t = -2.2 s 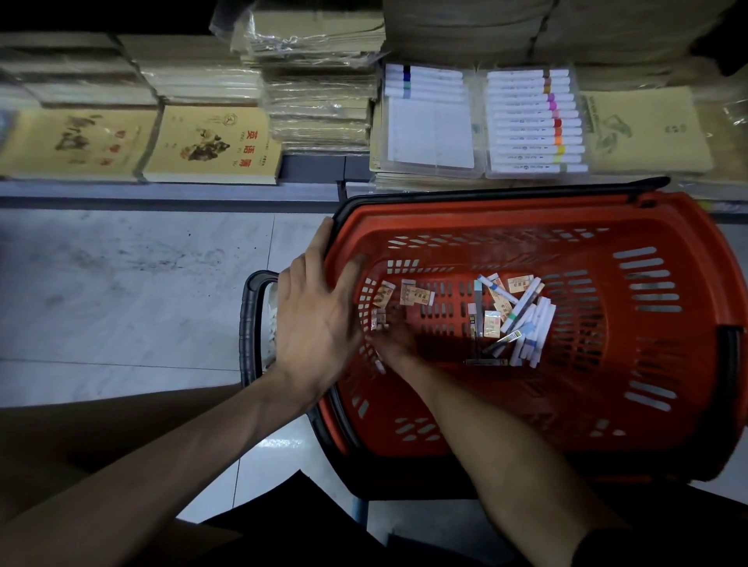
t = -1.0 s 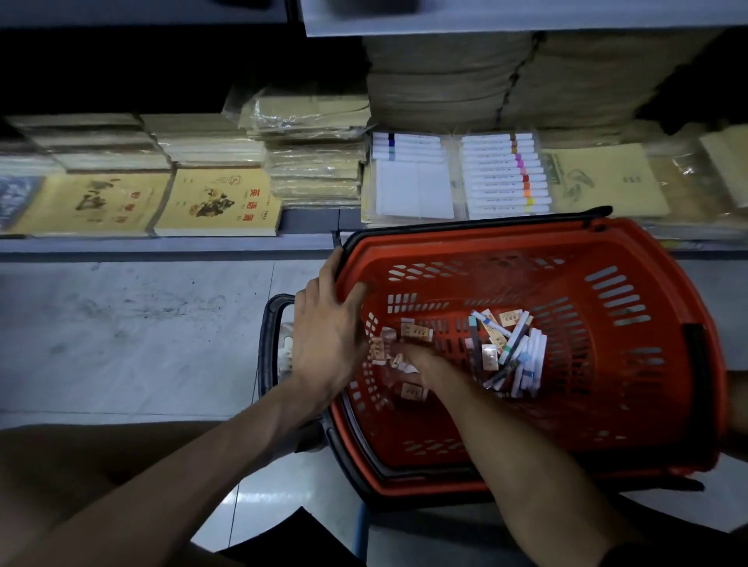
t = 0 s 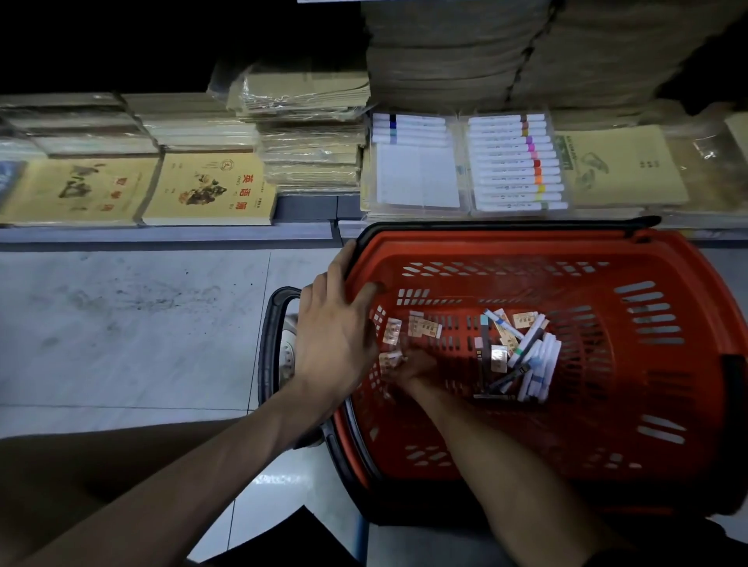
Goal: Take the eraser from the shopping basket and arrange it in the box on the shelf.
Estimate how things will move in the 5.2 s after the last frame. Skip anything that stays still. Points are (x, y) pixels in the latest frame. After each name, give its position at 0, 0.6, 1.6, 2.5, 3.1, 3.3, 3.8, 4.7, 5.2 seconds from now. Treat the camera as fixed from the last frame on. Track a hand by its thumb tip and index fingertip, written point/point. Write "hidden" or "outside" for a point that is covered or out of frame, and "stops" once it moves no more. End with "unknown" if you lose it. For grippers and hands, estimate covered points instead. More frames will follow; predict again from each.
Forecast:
bunch of white erasers in tan sleeves: (393, 362) (394, 371) (438, 156) outside outside outside outside outside outside
left hand: (376, 320)/(370, 290) (379, 318)/(373, 290) (415, 106)/(477, 147) outside outside outside outside outside outside
right hand: (381, 368)/(393, 356) (375, 365)/(381, 368) (422, 196)/(416, 161) outside outside outside outside outside outside

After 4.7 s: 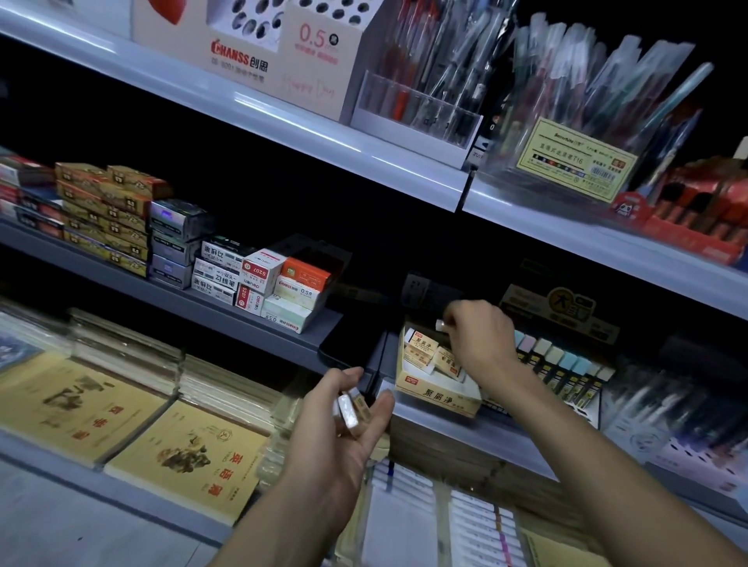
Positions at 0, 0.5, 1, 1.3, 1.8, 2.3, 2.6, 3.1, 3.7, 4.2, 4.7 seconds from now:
bunch of white erasers in tan sleeves: (354, 412) (370, 410) (364, 436) (365, 426) (381, 409) (399, 420) (381, 419) (381, 399) (379, 408) (380, 402) (381, 396)
white eraser in tan sleeve: hidden hidden hidden hidden (386, 408) (410, 410) (456, 342) (449, 351) (454, 353) hidden hidden
left hand: (368, 375)/(370, 373) (383, 375)/(385, 382) (381, 386)/(390, 411) (393, 398)/(388, 408) (382, 371)/(398, 392) (409, 383)/(428, 400) (399, 388)/(405, 397) (398, 390)/(398, 395) (395, 386)/(410, 407) (381, 388)/(394, 398) (359, 350)/(407, 387)
right hand: (468, 331)/(452, 327) (425, 342)/(413, 341) (424, 363)/(422, 352) (434, 322)/(427, 316) (438, 333)/(422, 326) (414, 417)/(418, 392) (460, 341)/(458, 319) (461, 348)/(456, 340) (408, 394)/(400, 386) (422, 329)/(418, 323) (395, 388)/(393, 372)

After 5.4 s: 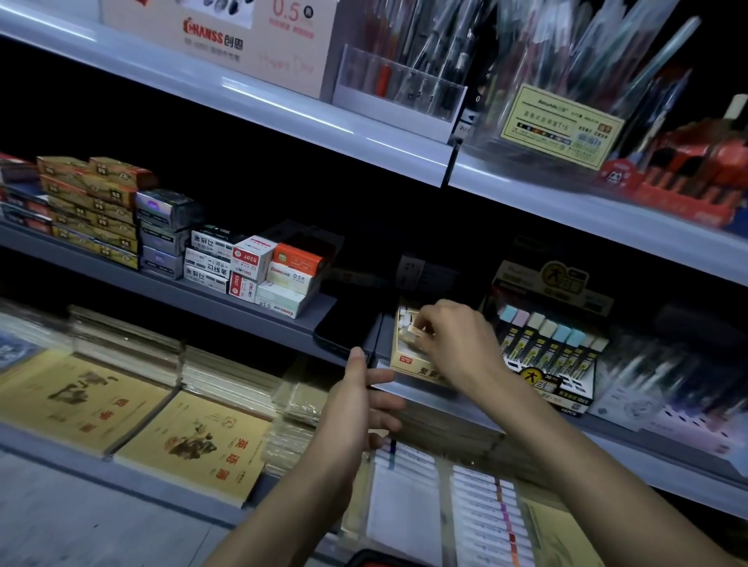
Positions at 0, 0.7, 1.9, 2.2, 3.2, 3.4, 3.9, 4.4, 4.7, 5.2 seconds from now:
bunch of white erasers in tan sleeves: (414, 336) (439, 352) hidden hidden hidden hidden hidden hidden hidden hidden
left hand: (359, 350)/(401, 375) (439, 450)/(428, 406) outside outside outside outside outside outside outside outside
right hand: (420, 333)/(424, 330) (457, 431)/(453, 390) outside outside outside outside outside outside outside outside

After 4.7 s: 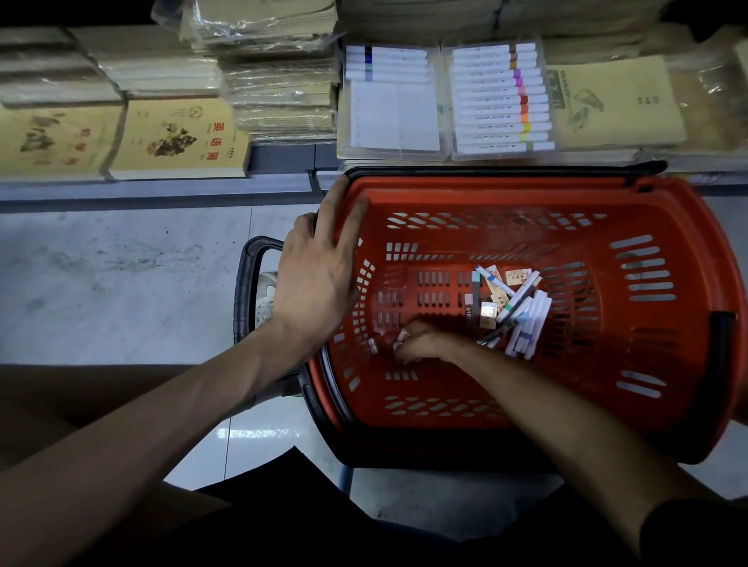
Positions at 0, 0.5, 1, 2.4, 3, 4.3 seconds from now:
bunch of white erasers in tan sleeves: (401, 340) (381, 335) (409, 284) outside outside outside
left hand: (360, 267)/(357, 195) (356, 269)/(358, 194) (355, 242)/(356, 174) outside outside outside
right hand: (405, 360)/(402, 349) (378, 346)/(378, 344) (396, 306)/(397, 292) outside outside outside

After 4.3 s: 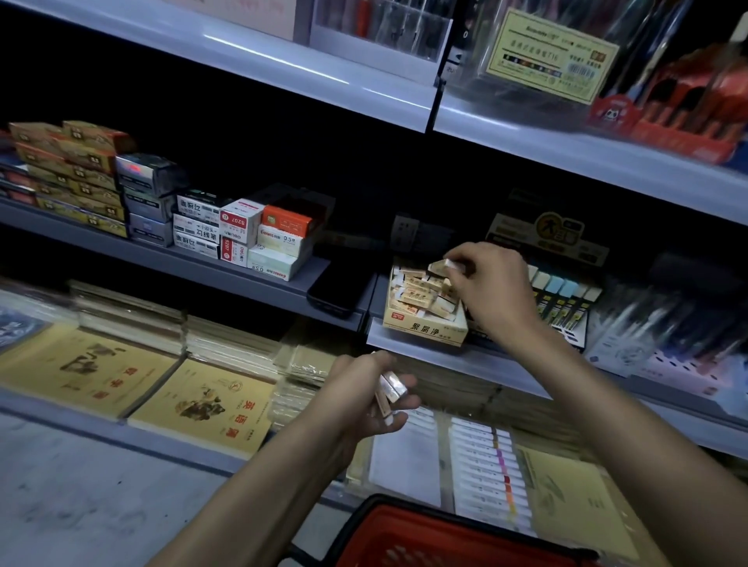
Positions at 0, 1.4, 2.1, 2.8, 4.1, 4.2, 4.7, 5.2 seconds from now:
bunch of white erasers in tan sleeves: (389, 393) (384, 377) (394, 360) (374, 366) (420, 296) (419, 300) (426, 297) (426, 297)
left hand: (395, 361)/(399, 369) (391, 356)/(395, 354) (397, 338)/(400, 343) (369, 360)/(379, 354) (364, 348)/(364, 331) (366, 350)/(366, 333) (395, 377)/(404, 359) outside/(444, 485)
right hand: (450, 267)/(446, 257) (450, 295)/(456, 288) (412, 318)/(412, 325) (436, 305)/(429, 300) (418, 289)/(423, 292) (419, 292)/(422, 298) (446, 333)/(448, 326) outside/(534, 544)

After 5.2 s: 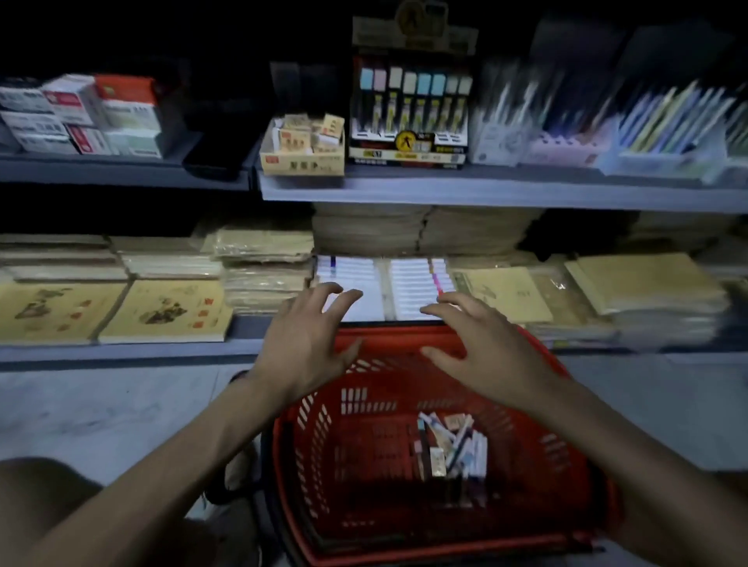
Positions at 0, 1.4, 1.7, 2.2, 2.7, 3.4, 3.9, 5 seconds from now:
bunch of white erasers in tan sleeves: (445, 441) (445, 441) (447, 450) (447, 452) (470, 439) (443, 439) (444, 420) (426, 307)
left hand: (361, 343)/(352, 292) (325, 402)/(338, 348) (317, 403)/(336, 347) (325, 401)/(342, 347) (328, 403)/(344, 347) (323, 402)/(348, 344) (326, 380)/(345, 330) (410, 291)/(438, 300)
right hand: (425, 349)/(425, 310) (451, 476)/(464, 459) (450, 476)/(451, 467) (427, 466)/(434, 464) (481, 443)/(475, 447) (449, 449)/(445, 454) (436, 426)/(449, 427) (412, 339)/(403, 296)

